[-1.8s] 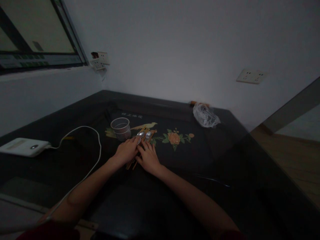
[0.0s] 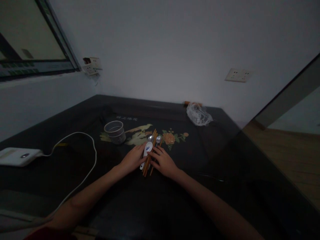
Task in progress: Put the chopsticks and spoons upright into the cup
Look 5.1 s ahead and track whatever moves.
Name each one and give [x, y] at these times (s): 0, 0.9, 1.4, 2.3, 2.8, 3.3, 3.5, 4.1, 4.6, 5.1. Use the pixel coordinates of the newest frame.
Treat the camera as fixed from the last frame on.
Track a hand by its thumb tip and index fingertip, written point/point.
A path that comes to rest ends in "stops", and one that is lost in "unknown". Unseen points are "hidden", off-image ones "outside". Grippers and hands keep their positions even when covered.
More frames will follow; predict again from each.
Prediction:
white ceramic spoon: [147, 151] [187, 156] [186, 155] [189, 156] [190, 155] [191, 155] [191, 156] [185, 159] stops
large metal spoon: [150, 140] [187, 146] [186, 146] [185, 149] [185, 149] stops
small long-handled metal spoon: [158, 143] [193, 149] stops
pair of dark brown chopsticks: [151, 156] [189, 163] [191, 162] stops
bunch of light wooden chopsticks: [150, 153] [187, 160] [187, 160] [188, 158] [188, 158] [188, 158] [188, 158] [183, 157] stops
left hand: [147, 155]/[149, 143] [184, 162]/[186, 149] [182, 162]/[184, 149] [185, 167]/[181, 165] [187, 167]/[182, 165] [185, 164]/[181, 164] [184, 163]/[180, 164] [144, 141]/[144, 144] [91, 126]/[94, 125] [104, 130]/[107, 130]
right hand: [151, 162]/[147, 153] [190, 168]/[185, 158] [194, 169]/[186, 158] [194, 167]/[186, 158] [194, 166]/[186, 158] [195, 162]/[189, 160] [196, 162]/[190, 160] [197, 160]/[192, 158] [167, 155]/[162, 152] [120, 144]/[125, 133]

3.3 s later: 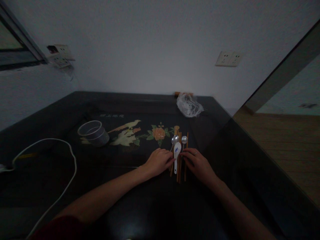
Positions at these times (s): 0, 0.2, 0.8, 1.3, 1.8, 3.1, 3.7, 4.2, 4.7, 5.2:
clear plastic cup: [93, 133] [93, 133] [93, 133] [93, 133] [93, 134] [145, 134] [152, 140] [154, 142] stops
white ceramic spoon: [177, 153] [177, 154] [170, 161] stops
left hand: [174, 160]/[170, 161] [173, 159]/[169, 161] [124, 142]/[126, 145] [58, 130]/[62, 129] [79, 134]/[83, 132] [138, 143]/[140, 131] [144, 148]/[145, 137] [147, 150]/[147, 139] stops
right hand: [185, 158]/[179, 155] [185, 158]/[179, 156] [186, 155]/[181, 153] [152, 154]/[147, 152] [100, 148]/[106, 134] [148, 147]/[146, 131] [159, 150]/[154, 135] [163, 150]/[157, 140] stops

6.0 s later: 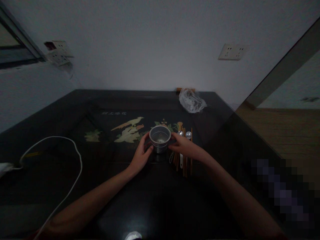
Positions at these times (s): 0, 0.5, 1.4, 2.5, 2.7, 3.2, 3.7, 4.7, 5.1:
white ceramic spoon: [182, 159] [182, 159] [182, 159] [184, 148] [184, 148] [200, 146] [204, 148] [205, 157] [205, 157]
left hand: [154, 145]/[151, 133] [146, 146]/[139, 130] [193, 163]/[192, 162] [182, 163]/[177, 158] [181, 162]/[177, 159] [187, 165]/[183, 164] [190, 168]/[185, 165] [182, 162]/[179, 163] [185, 162]/[178, 162]
right hand: [169, 147]/[163, 135] [174, 142]/[170, 130] [193, 134]/[196, 133] [183, 141]/[184, 142] [183, 139]/[184, 142] [199, 136]/[200, 139] [203, 140]/[206, 143] [198, 136]/[198, 136] [189, 142]/[189, 138]

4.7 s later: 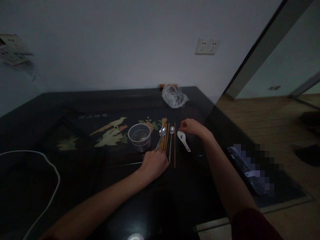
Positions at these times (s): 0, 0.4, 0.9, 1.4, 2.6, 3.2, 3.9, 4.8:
pair of dark brown chopsticks: [171, 145] [171, 145] [171, 146] [172, 142] [173, 121] [170, 121] [166, 121] [168, 125]
left hand: [165, 157]/[163, 159] [168, 157]/[162, 158] [166, 156]/[162, 159] [166, 154]/[163, 158] [169, 141]/[170, 142] [171, 143]/[170, 144] [171, 143]/[171, 142] [165, 147]/[169, 143]
right hand: [180, 130]/[181, 130] [172, 136]/[173, 133] [174, 134]/[174, 133] [172, 132]/[175, 131] [172, 112]/[173, 117] [171, 112]/[173, 116] [166, 112]/[168, 115] [167, 128]/[166, 128]

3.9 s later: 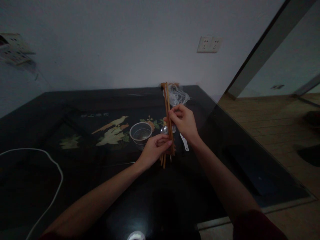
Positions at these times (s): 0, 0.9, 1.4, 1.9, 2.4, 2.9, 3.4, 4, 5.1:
pair of dark brown chopsticks: [169, 119] [171, 123] [171, 126] [172, 124] [168, 128] [168, 125] [168, 96] [139, 118] [140, 118]
left hand: [172, 142]/[172, 140] [166, 146]/[170, 142] [166, 146]/[170, 142] [163, 141]/[166, 136] [139, 144]/[127, 128] [146, 147]/[136, 131] [146, 148]/[138, 133] stops
right hand: [168, 111]/[170, 114] [168, 127]/[168, 126] [168, 132]/[166, 130] [168, 130]/[167, 130] [165, 130]/[164, 130] [163, 127]/[164, 127] [162, 94]/[162, 94] [133, 118]/[137, 117] [136, 117]/[136, 115]

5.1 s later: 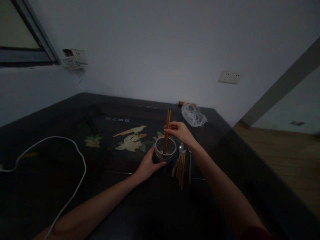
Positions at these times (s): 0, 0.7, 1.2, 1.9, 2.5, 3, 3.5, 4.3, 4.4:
left hand: [166, 162]/[161, 145] [165, 163]/[159, 143] [165, 162]/[155, 140] [179, 183]/[186, 180] [175, 181]/[180, 174] [174, 185]/[180, 174] [174, 184]/[178, 171] [177, 189]/[179, 175] [177, 188]/[180, 176]
right hand: [164, 131]/[164, 129] [173, 130]/[173, 129] [193, 152]/[193, 155] [188, 168]/[185, 168] [180, 173]/[175, 166] [181, 174]/[176, 166] [180, 174]/[177, 167] [184, 176]/[179, 172] [184, 176]/[179, 171]

